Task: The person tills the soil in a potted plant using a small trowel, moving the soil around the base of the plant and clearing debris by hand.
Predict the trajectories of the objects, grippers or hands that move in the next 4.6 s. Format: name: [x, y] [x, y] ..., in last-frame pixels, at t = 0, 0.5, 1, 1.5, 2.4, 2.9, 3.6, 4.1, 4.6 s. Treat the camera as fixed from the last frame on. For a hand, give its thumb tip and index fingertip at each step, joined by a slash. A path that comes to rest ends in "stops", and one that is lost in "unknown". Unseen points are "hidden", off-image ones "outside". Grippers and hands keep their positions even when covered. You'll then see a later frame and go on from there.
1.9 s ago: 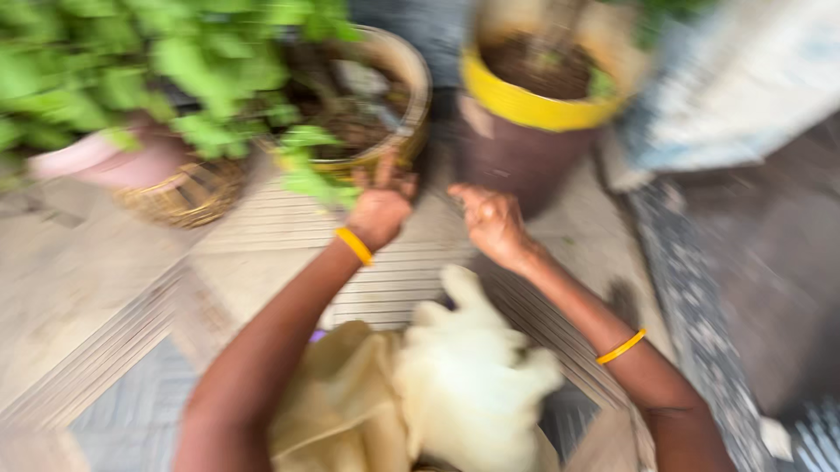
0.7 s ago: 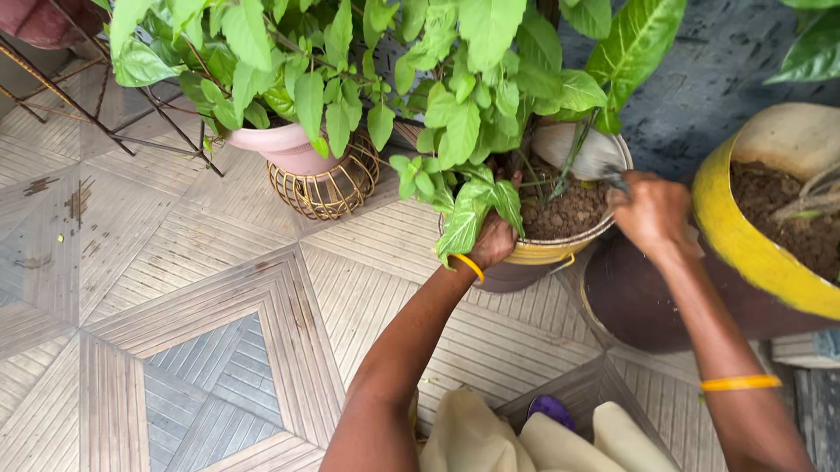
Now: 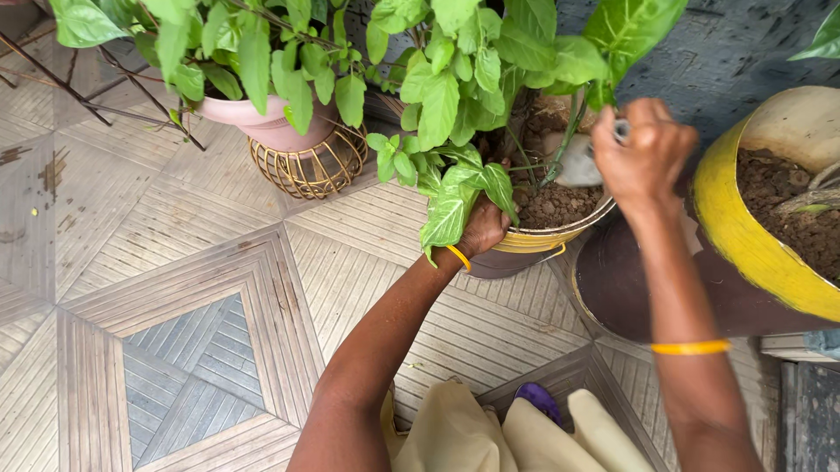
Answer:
small metal trowel with a dark handle: [593, 149] [576, 145] [600, 139] [625, 140] [591, 126] hidden hidden [706, 72] [637, 106]
left hand: [516, 211]/[505, 165] [511, 207]/[504, 173] [514, 214]/[510, 183] [531, 205]/[500, 154] [528, 216]/[511, 155] [522, 213]/[499, 152] stops
right hand: [613, 116]/[621, 131] [580, 146]/[600, 153] [630, 108]/[646, 102] [674, 89]/[670, 84] [686, 77]/[666, 72] [695, 57]/[676, 53] [688, 59]/[665, 66] [814, 59]/[770, 46] [704, 68]/[685, 66]

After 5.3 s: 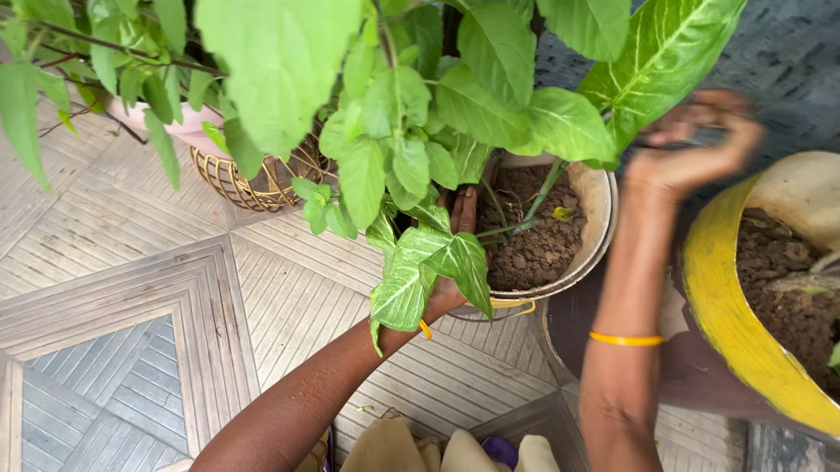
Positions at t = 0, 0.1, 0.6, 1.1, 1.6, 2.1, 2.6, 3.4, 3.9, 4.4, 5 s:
small metal trowel with a dark handle: [637, 142] [682, 130] [624, 137] [636, 133] [649, 129] [664, 124] [647, 135] [636, 136] [642, 136] [629, 136] [606, 155]
left hand: [479, 255]/[465, 191] [481, 260]/[464, 192] [480, 259]/[459, 187] [481, 264]/[463, 189] [484, 268]/[464, 196] [480, 264]/[465, 200] [480, 259]/[474, 211] [478, 266]/[474, 231] [479, 279]/[480, 250] [480, 264]/[476, 227] [480, 289]/[490, 242]
right hand: [741, 114]/[710, 107] [790, 121]/[747, 106] [699, 104]/[675, 100] [655, 111]/[637, 103] [670, 91]/[648, 86] [735, 110]/[706, 89] [752, 118]/[718, 104] [704, 107]/[679, 89] [732, 103]/[704, 79] [698, 105]/[678, 108] [688, 127]/[667, 117]

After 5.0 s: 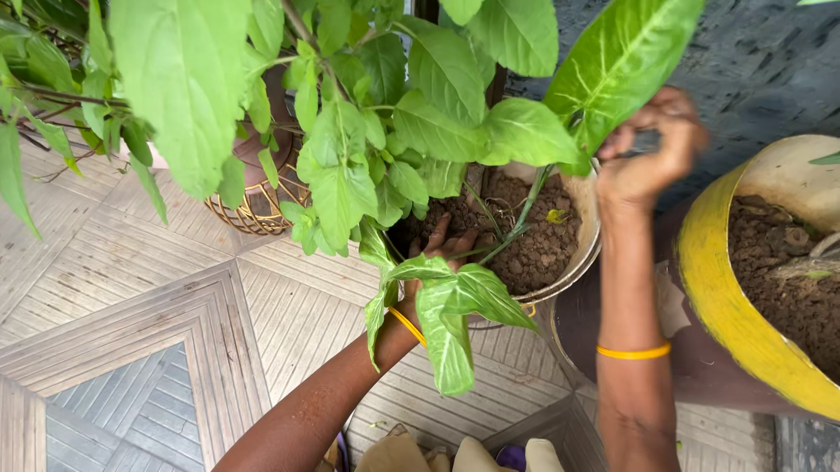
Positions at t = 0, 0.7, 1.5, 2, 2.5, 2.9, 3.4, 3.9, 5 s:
small metal trowel with a dark handle: [591, 151] [605, 150] [642, 118] [634, 142] [608, 138] [536, 132] [583, 137] [636, 142] [608, 140]
left hand: [480, 290]/[487, 243] [482, 276]/[482, 237] [478, 270]/[480, 232] [479, 287]/[485, 246] [470, 276]/[480, 242] [477, 271]/[485, 233] [472, 270]/[475, 230] [482, 266]/[481, 231] [480, 274]/[474, 228]
right hand: [666, 118]/[646, 110] [706, 112]/[669, 116] [733, 112]/[704, 100] [705, 113]/[672, 106] [699, 97]/[670, 90] [554, 93]/[562, 93] [564, 89]/[563, 86] [709, 116]/[682, 110] [715, 108]/[662, 102]

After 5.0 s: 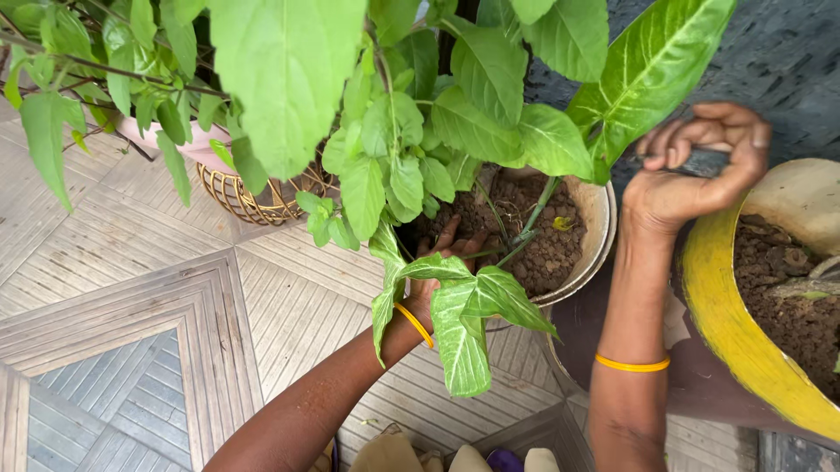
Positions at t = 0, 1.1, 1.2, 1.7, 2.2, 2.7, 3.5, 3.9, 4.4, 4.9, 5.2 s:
small metal trowel with a dark handle: [630, 159] [594, 185] [620, 165] [605, 176] [586, 170] [567, 159] [610, 173] [574, 163] [586, 163] [598, 162] [606, 162]
left hand: [488, 281]/[485, 234] [481, 281]/[483, 239] [481, 283]/[484, 240] [480, 285]/[477, 236] [484, 282]/[487, 235] [474, 276]/[483, 241] [484, 288]/[487, 243] [481, 290]/[485, 248] [480, 288]/[485, 246] [476, 279]/[475, 270] [475, 287]/[472, 262]
right hand: [741, 136]/[688, 125] [656, 190]/[644, 185] [671, 188]/[658, 183] [676, 176]/[665, 169] [644, 156]/[638, 150] [627, 136]/[620, 131] [671, 165]/[657, 155] [644, 139]/[632, 137] [636, 100]/[617, 93] [641, 94]/[637, 76] [674, 135]/[661, 136]

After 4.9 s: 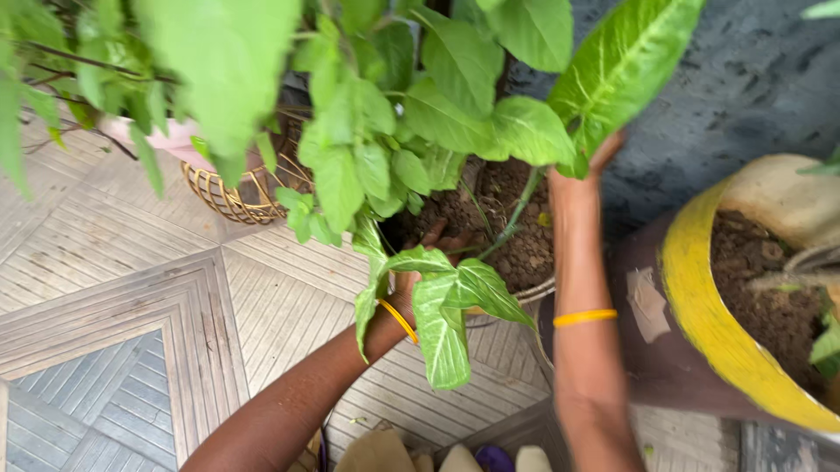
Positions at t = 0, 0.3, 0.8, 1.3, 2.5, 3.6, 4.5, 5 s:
small metal trowel with a dark handle: [580, 161] [587, 160] [565, 165] [545, 163] [545, 162] [516, 171] [556, 189] [583, 202]
left hand: [464, 279]/[462, 270] [463, 286]/[460, 261] [467, 287]/[473, 254] [468, 283]/[477, 260] [464, 270]/[468, 248] [470, 274]/[472, 254] [470, 266]/[463, 240] [473, 263]/[476, 236]
right hand: [619, 94]/[616, 77] [653, 133]/[640, 134] [639, 132]/[624, 125] [614, 122]/[592, 109] [584, 156]/[571, 151] [546, 161]/[531, 167] [595, 201]/[572, 200] [625, 194]/[608, 189]

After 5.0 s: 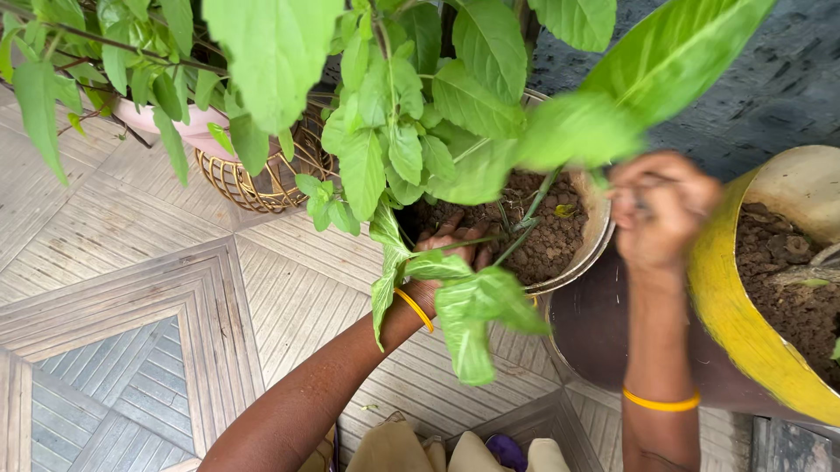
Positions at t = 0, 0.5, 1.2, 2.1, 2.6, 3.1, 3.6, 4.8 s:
small metal trowel with a dark handle: [604, 194] [554, 149] [598, 160] hidden hidden [636, 132] [644, 135] [624, 126]
left hand: [486, 254]/[489, 227] [488, 251]/[492, 227] [478, 257]/[478, 231] [491, 257]/[495, 234] [490, 260]/[495, 238] [489, 262]/[493, 246] [481, 265]/[486, 243] [484, 274]/[485, 245]
right hand: [648, 187]/[631, 181] [585, 167]/[572, 167] [658, 150]/[640, 146] [637, 110]/[625, 98] [663, 103]/[649, 89] [715, 122]/[701, 122] [706, 124]/[687, 127] [696, 116]/[682, 115]

